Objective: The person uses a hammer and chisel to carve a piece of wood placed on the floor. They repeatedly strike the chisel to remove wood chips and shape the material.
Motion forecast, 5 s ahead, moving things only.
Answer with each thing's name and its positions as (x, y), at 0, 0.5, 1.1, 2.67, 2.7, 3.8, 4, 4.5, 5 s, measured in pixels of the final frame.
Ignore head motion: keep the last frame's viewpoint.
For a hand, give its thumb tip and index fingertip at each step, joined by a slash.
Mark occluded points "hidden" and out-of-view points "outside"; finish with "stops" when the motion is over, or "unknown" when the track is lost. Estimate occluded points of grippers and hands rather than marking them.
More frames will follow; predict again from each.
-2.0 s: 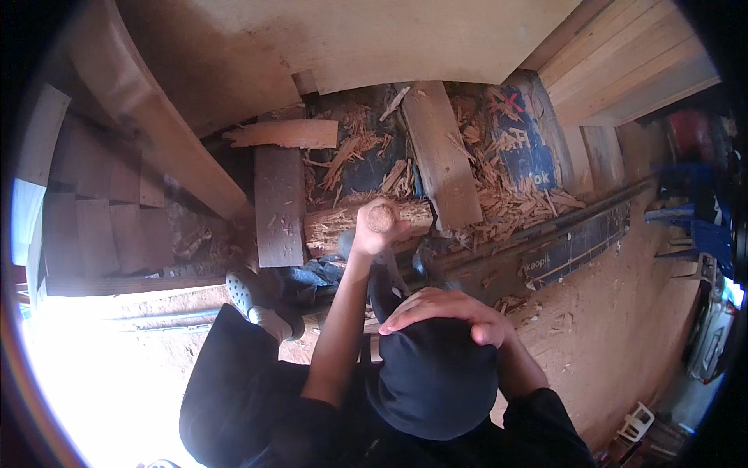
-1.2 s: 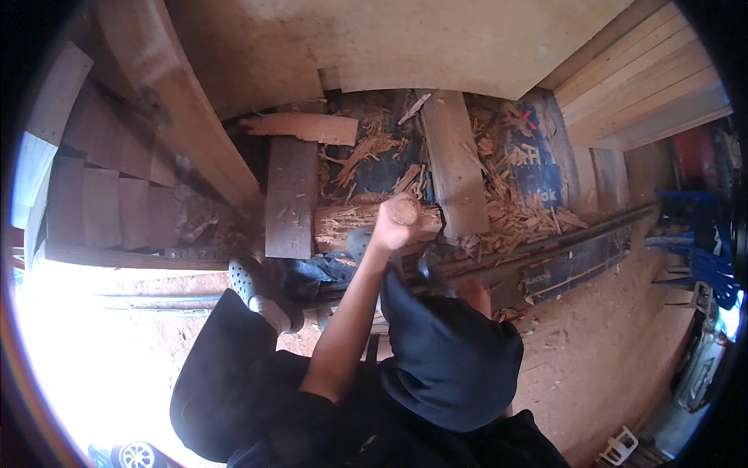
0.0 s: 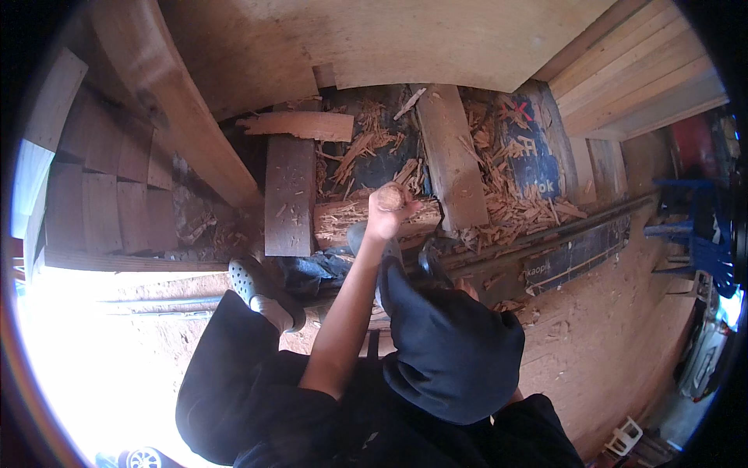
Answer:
wooden-handled chisel: (390, 200) (411, 210) (426, 212) (440, 217) (440, 217) (435, 210) stops
claw hammer with dark handle: (442, 278) (448, 278) (497, 276) (485, 258) (493, 255) (618, 330) (480, 259) (608, 330) (603, 287)
left hand: (419, 207)/(406, 201) (437, 220)/(426, 212) (446, 222)/(437, 213) (456, 223)/(448, 210) (457, 224)/(448, 212) (452, 215)/(442, 207) stops
right hand: (446, 290)/(457, 287) (445, 286)/(459, 280) (506, 279)/(488, 301) (482, 270)/(482, 283) (485, 271)/(488, 283) (628, 360)/(594, 323) (474, 270)/(479, 282) (630, 363)/(599, 325) (591, 309)/(570, 292)

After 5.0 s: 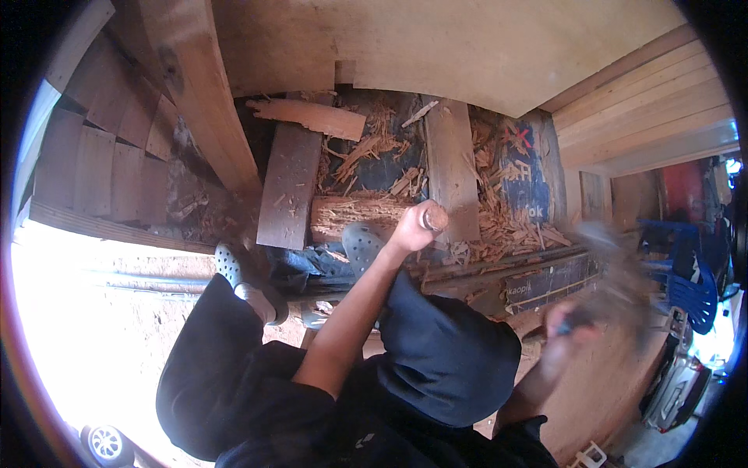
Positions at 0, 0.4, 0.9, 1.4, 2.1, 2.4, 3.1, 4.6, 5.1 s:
wooden-handled chisel: (432, 219) (431, 220) (432, 219) (429, 219) (430, 220) (431, 219) (436, 212) (357, 205) (354, 205)
claw hammer with dark handle: (590, 307) (473, 275) (612, 362) (463, 278) (460, 277) (453, 263) (469, 288) (482, 245) (483, 244)
left hand: (447, 228)/(439, 218) (444, 226)/(440, 215) (445, 226)/(440, 215) (441, 228)/(439, 220) (445, 229)/(437, 220) (450, 234)/(437, 212) (446, 216)/(446, 209) (362, 201)/(356, 193) (359, 190)/(340, 186)
right hand: (578, 326)/(558, 310) (466, 280)/(464, 291) (638, 400)/(606, 364) (462, 288)/(458, 301) (457, 290)/(454, 298) (454, 262)/(455, 282) (437, 258)/(454, 274) (442, 222)/(462, 230) (439, 222)/(461, 230)

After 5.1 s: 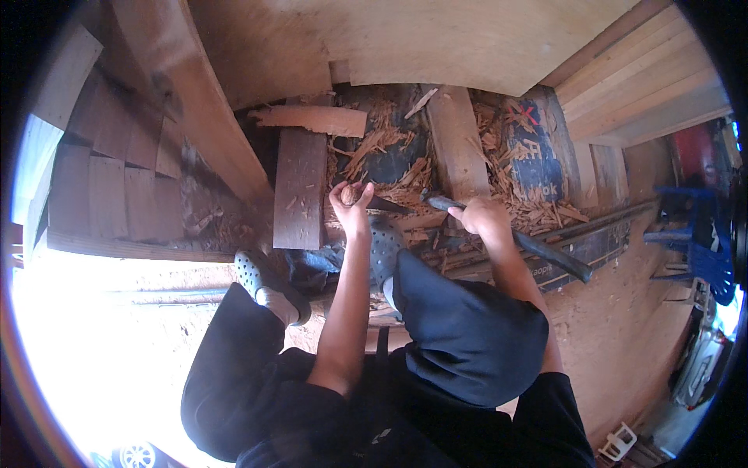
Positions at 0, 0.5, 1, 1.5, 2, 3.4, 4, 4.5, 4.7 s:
wooden-handled chisel: (365, 200) (442, 202) (374, 184) (372, 181) (372, 183) (389, 187) (385, 189) (392, 192) (392, 195)
claw hammer with dark handle: (497, 227) (505, 234) (501, 232) (501, 232) (501, 234) (496, 231) (491, 240) (461, 231) (451, 223)
left hand: (368, 185)/(349, 183) (467, 202)/(450, 192) (398, 182)/(382, 176) (396, 182)/(381, 174) (398, 187)/(383, 178) (414, 188)/(397, 177) (404, 194)/(393, 184) (409, 195)/(396, 191) (405, 197)/(397, 188)
right hand: (450, 209)/(473, 215) (450, 210)/(472, 213) (455, 209)/(475, 214) (456, 210)/(476, 212) (455, 212)/(476, 217) (458, 211)/(485, 225) (459, 220)/(484, 234) (465, 232)/(466, 265) (457, 229)/(463, 258)

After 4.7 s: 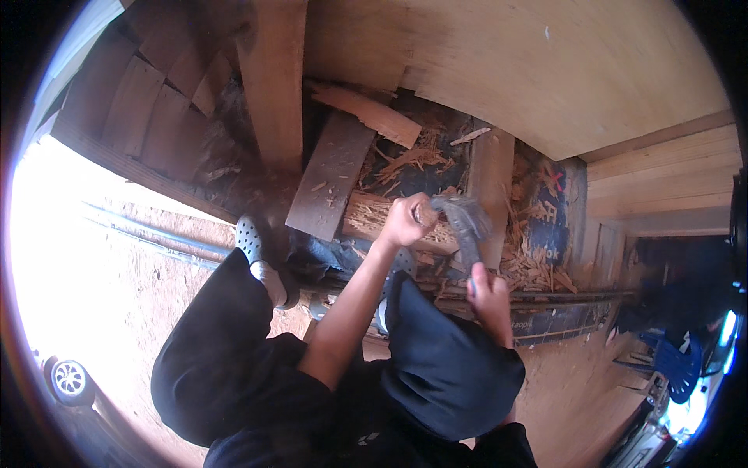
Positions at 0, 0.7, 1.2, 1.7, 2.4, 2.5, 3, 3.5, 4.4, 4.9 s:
claw hammer with dark handle: (472, 260) (475, 264) (498, 273) (600, 344) (583, 336) (545, 307) (614, 355) (543, 284) (477, 272) (477, 276)
left hand: (435, 220)/(430, 210) (433, 220)/(430, 212) (430, 222)/(428, 211) (430, 223)/(428, 211) (432, 222)/(429, 210) (431, 224)/(428, 210) (429, 224)/(425, 211) (429, 224)/(428, 210) (434, 238)/(430, 213) (446, 212)/(433, 215)
right hand: (477, 267)/(473, 295) (473, 276)/(466, 293) (479, 273)/(461, 269) (615, 377)/(575, 336) (617, 395)/(588, 350) (501, 322)/(494, 303) (639, 385)/(604, 350) (527, 304)/(519, 305) (476, 276)/(473, 297) (475, 271)/(477, 293)

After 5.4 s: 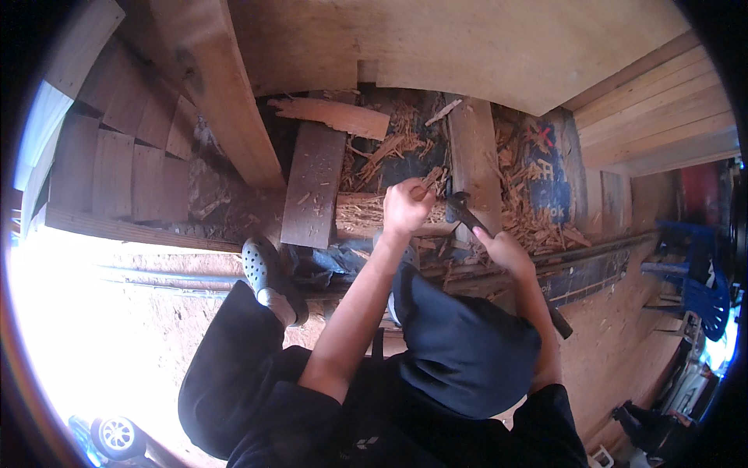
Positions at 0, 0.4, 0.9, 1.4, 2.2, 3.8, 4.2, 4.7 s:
wooden-handled chisel: (418, 194) (427, 208) (423, 209) (405, 195) (410, 194) (420, 213) (431, 209) (410, 199)
claw hammer with dark handle: (498, 246) (509, 241) (519, 237) (505, 237) (505, 232) (507, 241) stops
left hand: (433, 191)/(423, 193) (448, 195)/(437, 199) (462, 205)/(455, 204) (424, 201)/(418, 198) (426, 196)/(421, 196) (454, 202)/(436, 206) (456, 216)/(431, 202) (426, 205)/(418, 198)
right hand: (476, 229)/(494, 253) (473, 222)/(498, 243) (467, 219)/(490, 224) (466, 216)/(493, 232) (462, 217)/(492, 233) (463, 221)/(492, 233) (464, 219)/(495, 236) (464, 221)/(491, 226)

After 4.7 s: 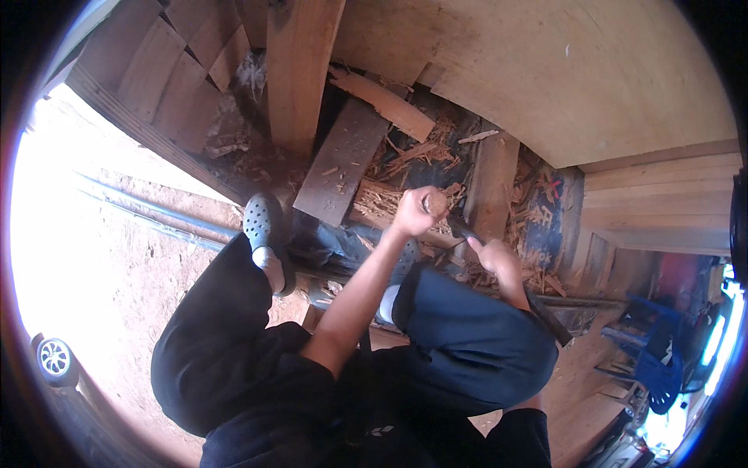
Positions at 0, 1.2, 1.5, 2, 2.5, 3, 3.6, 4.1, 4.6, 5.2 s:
wooden-handled chisel: (432, 204) (448, 212) (422, 202) (371, 161) (372, 170) (409, 186) stops
claw hammer with dark handle: (503, 267) (502, 267) (500, 265) (502, 267) (501, 266) (486, 269) (457, 238) (571, 296) (632, 326) (625, 265)
left hand: (446, 214)/(440, 205) (455, 212)/(450, 203) (437, 201)/(435, 195) (402, 164)/(386, 163) (397, 182)/(388, 176) (422, 196)/(414, 185) stops
right hand: (470, 239)/(490, 252) (470, 238)/(490, 253) (467, 237)/(489, 254) (468, 237)/(486, 253) (467, 238)/(487, 252) (487, 275)/(482, 292) (477, 256)/(475, 265) (584, 317)/(544, 276) (643, 354)/(608, 307) (631, 297)/(586, 285)

